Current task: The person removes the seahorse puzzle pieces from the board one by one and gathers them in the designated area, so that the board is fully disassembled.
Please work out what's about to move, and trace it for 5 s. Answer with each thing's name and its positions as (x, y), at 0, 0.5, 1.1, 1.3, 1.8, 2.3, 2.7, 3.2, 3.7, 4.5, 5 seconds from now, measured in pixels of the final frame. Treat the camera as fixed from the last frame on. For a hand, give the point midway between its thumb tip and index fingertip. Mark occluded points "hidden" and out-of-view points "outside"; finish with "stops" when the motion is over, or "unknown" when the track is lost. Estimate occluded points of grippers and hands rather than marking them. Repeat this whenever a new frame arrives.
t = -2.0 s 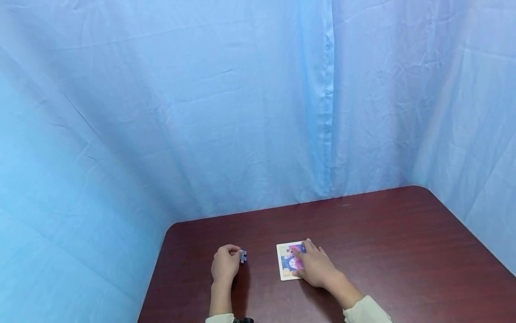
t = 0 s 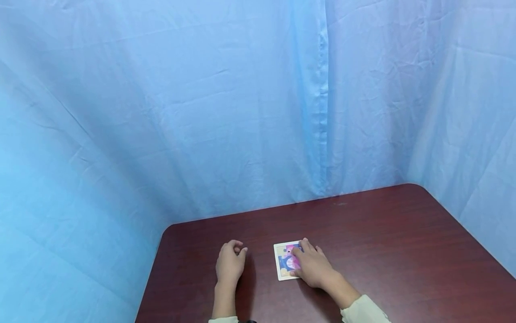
blue and white edge puzzle piece: (282, 262) (282, 262) (282, 262) (284, 262) (284, 262) (284, 261) (284, 262) (284, 261) (281, 255) (269, 262) (259, 264)
left hand: (249, 245) (274, 249) (284, 256) (285, 257) (285, 259) (284, 256) (284, 256) (283, 257) (279, 253) (268, 256) (259, 258)

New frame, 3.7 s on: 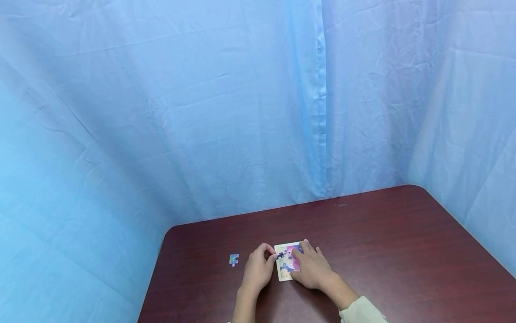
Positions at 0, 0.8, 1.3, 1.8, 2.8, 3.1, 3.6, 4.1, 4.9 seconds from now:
blue and white edge puzzle piece: (281, 256) (270, 263) (260, 265) (247, 269) (236, 269) (236, 270) hidden hidden (234, 271)
left hand: (279, 253) (269, 256) (259, 259) (248, 261) (237, 263) (236, 264) (245, 259) (267, 261) (285, 263)

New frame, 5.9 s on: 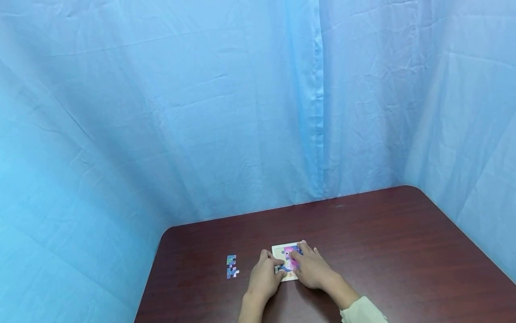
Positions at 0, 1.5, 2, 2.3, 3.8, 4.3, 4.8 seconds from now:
blue and sand-colored corner puzzle piece: (282, 269) (283, 267) (278, 265) (270, 262) (246, 276) (235, 285) (231, 287)
left hand: (288, 265) (286, 264) (281, 265) (274, 261) (248, 277) (237, 283) (231, 287)

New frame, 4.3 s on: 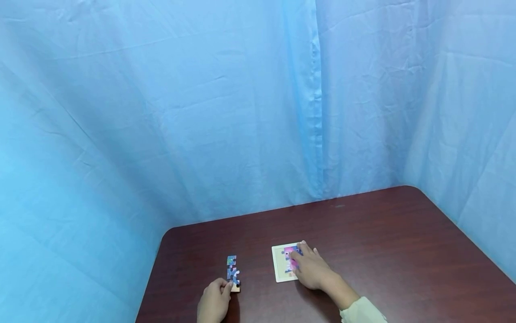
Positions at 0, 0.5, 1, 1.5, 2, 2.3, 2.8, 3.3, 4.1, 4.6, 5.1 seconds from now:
left hand: (237, 283) (231, 286) (230, 285) (232, 285) (235, 284) (251, 279) (275, 268) (287, 257) (291, 258) (291, 260) (288, 254)

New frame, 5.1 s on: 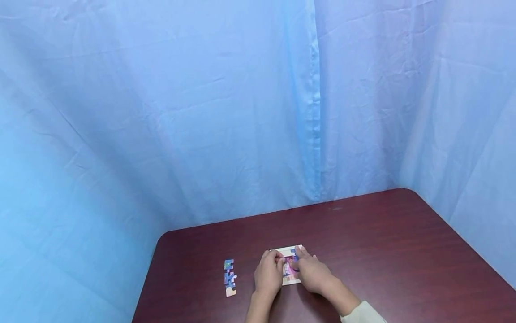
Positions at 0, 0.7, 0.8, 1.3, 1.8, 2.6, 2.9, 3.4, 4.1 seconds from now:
magenta seahorse-head puzzle piece: (287, 258) (274, 252) (272, 253) (256, 259) (243, 262) (239, 264) stops
left hand: (287, 257) (275, 252) (271, 252) (256, 255) (244, 258) (238, 260) (246, 260) (279, 263) (290, 262)

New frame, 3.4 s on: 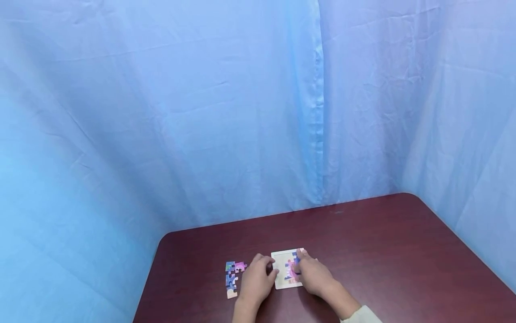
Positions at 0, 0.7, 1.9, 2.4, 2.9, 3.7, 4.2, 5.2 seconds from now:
pink seahorse-body center puzzle piece: (290, 268) (290, 268) (292, 267) (291, 267) (290, 267) (289, 268) (283, 269) (251, 275)
left hand: (280, 265) (292, 264) (290, 268) (291, 267) (289, 268) (287, 269) (282, 269) (252, 275)

